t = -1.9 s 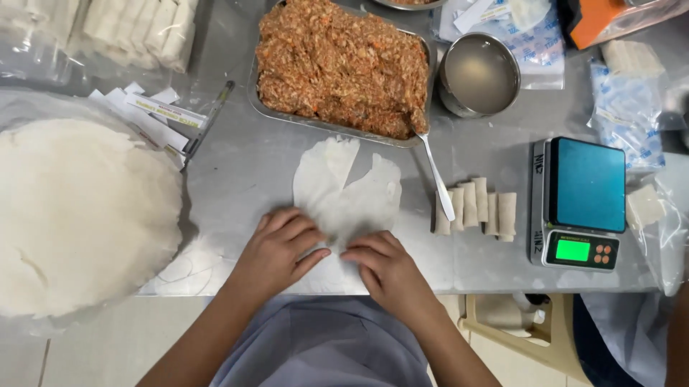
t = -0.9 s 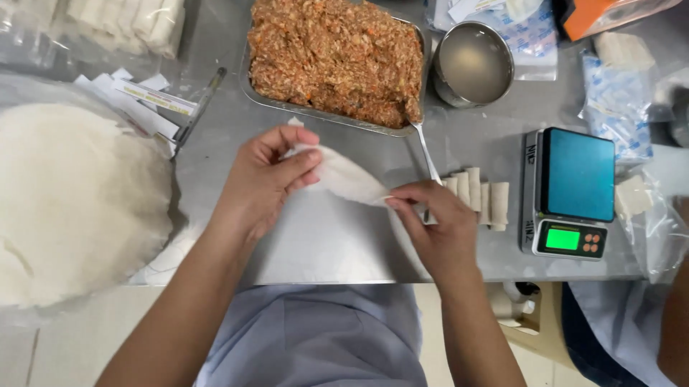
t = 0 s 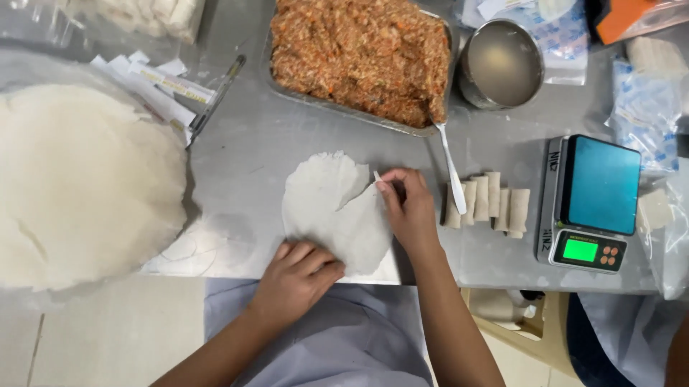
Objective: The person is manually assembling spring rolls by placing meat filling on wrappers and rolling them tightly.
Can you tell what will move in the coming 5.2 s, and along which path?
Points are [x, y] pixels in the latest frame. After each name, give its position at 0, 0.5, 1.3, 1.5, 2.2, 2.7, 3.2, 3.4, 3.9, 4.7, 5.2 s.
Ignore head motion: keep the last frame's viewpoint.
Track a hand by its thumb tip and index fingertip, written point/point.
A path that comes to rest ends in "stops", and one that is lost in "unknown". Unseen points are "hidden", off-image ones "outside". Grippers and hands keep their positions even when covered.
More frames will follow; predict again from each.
torn white wrapper / spring roll: [337, 213] [330, 210] [331, 208] [328, 200] [328, 200] [328, 200] [328, 200] [328, 200] [328, 200] [341, 204] [324, 210]
metal fork: [450, 163] [450, 163] [450, 163] [450, 163] [450, 163] [418, 102] [425, 132] [417, 170] [409, 232] [457, 157] [457, 157]
portion of meat filling: hidden hidden hidden hidden hidden hidden [396, 117] [380, 158] [329, 213] [338, 225] hidden
left hand: [341, 265]/[339, 269] [340, 299]/[352, 279] [325, 192]/[333, 165] [323, 179]/[330, 144] [371, 198]/[359, 147] [331, 265]/[335, 240] [334, 246]/[336, 247] [332, 243]/[333, 246] [335, 247]/[333, 250] [333, 209]/[341, 199] [325, 244]/[322, 239]
right hand: [380, 182]/[383, 178] [325, 160]/[326, 151] [333, 157]/[336, 140] [345, 150]/[343, 135] [428, 182]/[450, 149] [458, 139]/[439, 107] [459, 153]/[434, 131] [459, 207]/[429, 183] [448, 258]/[420, 234] [398, 185]/[388, 178] [331, 243]/[329, 239]

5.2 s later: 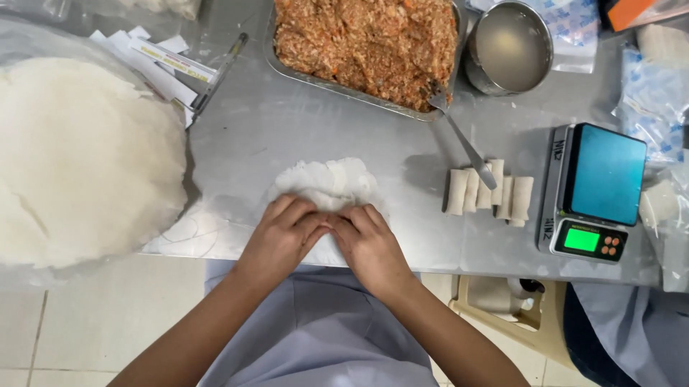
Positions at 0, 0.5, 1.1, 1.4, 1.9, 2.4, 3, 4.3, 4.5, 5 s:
torn white wrapper / spring roll: [326, 193] [325, 195] [345, 189] [337, 184] [335, 187] [330, 213] [336, 206] [333, 193] [334, 185] [386, 245]
left hand: [327, 228]/[324, 222] [280, 217]/[287, 204] [336, 212]/[357, 199] [349, 222]/[357, 198] [327, 218]/[343, 207] [332, 241]/[342, 231] [327, 220]/[329, 212] [317, 195]/[326, 189] [323, 195]/[328, 181] [394, 251]/[393, 233]
right hand: [333, 227]/[331, 222] [306, 216]/[297, 209] [372, 220]/[372, 212] [363, 210]/[375, 166] [479, 89]/[501, 69] [342, 241]/[317, 189] [335, 234]/[334, 218] [352, 204]/[340, 187] [339, 202]/[341, 185] [383, 258]/[388, 234]

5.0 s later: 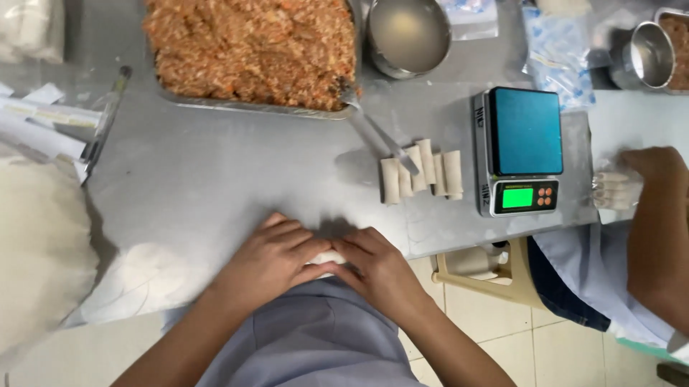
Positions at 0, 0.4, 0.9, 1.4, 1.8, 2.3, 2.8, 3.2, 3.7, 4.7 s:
torn white wrapper / spring roll: [327, 256] [441, 162] stops
thin white spring roll wrapper: hidden hidden hidden hidden hidden [123, 232] [253, 206] [232, 215] [246, 229] [249, 236]
thin white spring roll wrapper: hidden hidden hidden hidden hidden [115, 233] [251, 206] [235, 217] [249, 231] [253, 238]
left hand: [333, 261]/[330, 244] [269, 259]/[277, 243] [285, 302]/[297, 294] [277, 305]/[277, 306] [264, 288]/[265, 284] [176, 330]/[181, 309] [171, 146]/[210, 132] [301, 263]/[291, 237] [297, 252]/[302, 248] [287, 262]/[287, 255]
right hand: [327, 270]/[328, 245] [442, 165]/[452, 158] [449, 211]/[446, 201] [417, 231]/[410, 223] [173, 269]/[165, 242] [207, 223]/[217, 226] [312, 240]/[306, 211] [305, 248]/[301, 216] [315, 266]/[321, 212] [327, 260]/[322, 242]

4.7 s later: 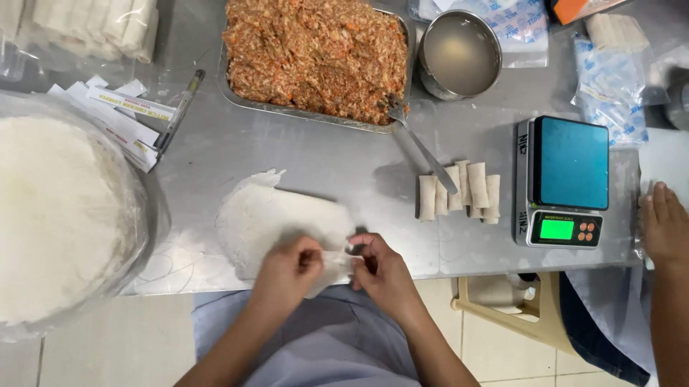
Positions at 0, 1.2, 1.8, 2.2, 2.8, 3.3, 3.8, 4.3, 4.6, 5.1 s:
thin white spring roll wrapper: [285, 231] [293, 213] [281, 211] [288, 210] [299, 217] [293, 217] [299, 215] [326, 232] [324, 236] [338, 233]
thin white spring roll wrapper: [289, 233] [293, 217] [301, 225] [309, 230] [313, 247] [314, 246] [316, 247] [317, 241] [313, 246] [321, 240]
left hand: [317, 260]/[318, 254] [331, 247]/[343, 228] [294, 243]/[308, 229] [298, 246]/[313, 229] [302, 242]/[307, 232] [306, 232]/[324, 216] [321, 224]/[324, 213] [291, 201]/[303, 203] [325, 230]/[312, 203] [304, 202]/[312, 202]
right hand: [356, 264]/[353, 245] [351, 244]/[352, 224] [354, 234]/[349, 220] [351, 239]/[354, 220] [354, 246]/[342, 230] [344, 232]/[344, 213] [340, 215]/[334, 208] [357, 211]/[345, 206] [351, 210]/[340, 196] [367, 207]/[352, 201]

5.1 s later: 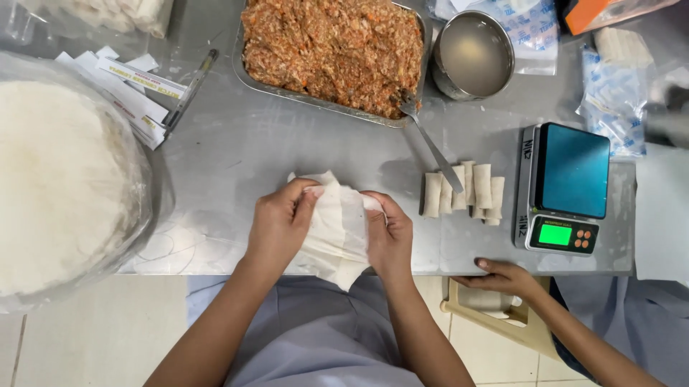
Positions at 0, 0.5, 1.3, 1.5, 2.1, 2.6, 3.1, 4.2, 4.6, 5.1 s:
thin white spring roll wrapper: [344, 226] [349, 226] [333, 192] [315, 215] [313, 210] [318, 204] [325, 208] [367, 182] [363, 186] [447, 176]
thin white spring roll wrapper: [327, 231] [308, 227] [320, 205] [299, 217] [301, 222] [294, 209] [306, 217] [338, 193] [336, 199] [257, 189]
left hand: [313, 193]/[321, 193] [265, 189]/[277, 187] [317, 217]/[290, 183] [293, 220]/[289, 197] [306, 208]/[324, 209] [296, 225]/[289, 184] [294, 218]/[293, 197] [325, 187]/[325, 190] [345, 183]/[343, 177] [212, 166]/[215, 167]
right hand: [375, 201]/[360, 195] [401, 198]/[385, 198] [318, 214]/[315, 207] [315, 205]/[311, 198] [333, 222]/[339, 189] [345, 192]/[334, 187] [346, 193]/[339, 187] [389, 158]/[392, 158] [355, 179]/[357, 158] [480, 146]/[466, 150]

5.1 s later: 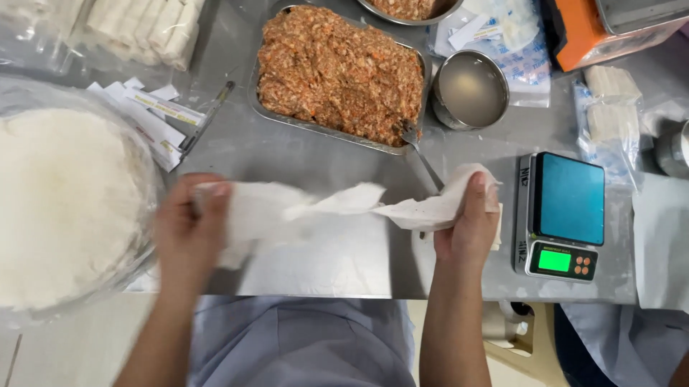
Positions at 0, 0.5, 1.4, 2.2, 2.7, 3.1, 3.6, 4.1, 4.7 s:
metal fork: [428, 169] [428, 169] [428, 169] [428, 169] [431, 169] [443, 158] [435, 175] [435, 175] [446, 155]
thin white spring roll wrapper: [444, 202] [393, 184] [327, 184] [335, 196] [340, 197] [340, 199] [325, 193] [326, 201] [304, 232]
thin white spring roll wrapper: [264, 213] [113, 209] stops
left hand: [222, 190]/[225, 191] [145, 169]/[126, 136] [344, 232]/[343, 222] [303, 211]/[308, 190] [320, 231]/[317, 221] [319, 238]/[321, 230] [310, 229]/[309, 211] [290, 192]/[295, 182] [278, 283]/[285, 266]
right hand: [474, 175]/[462, 178] [418, 202]/[400, 174] [389, 241]/[382, 231] [355, 246]/[356, 206] [426, 190]/[430, 163] [456, 178]/[445, 160] [377, 201]/[365, 186] [338, 266]/[339, 264] [458, 178]/[442, 158]

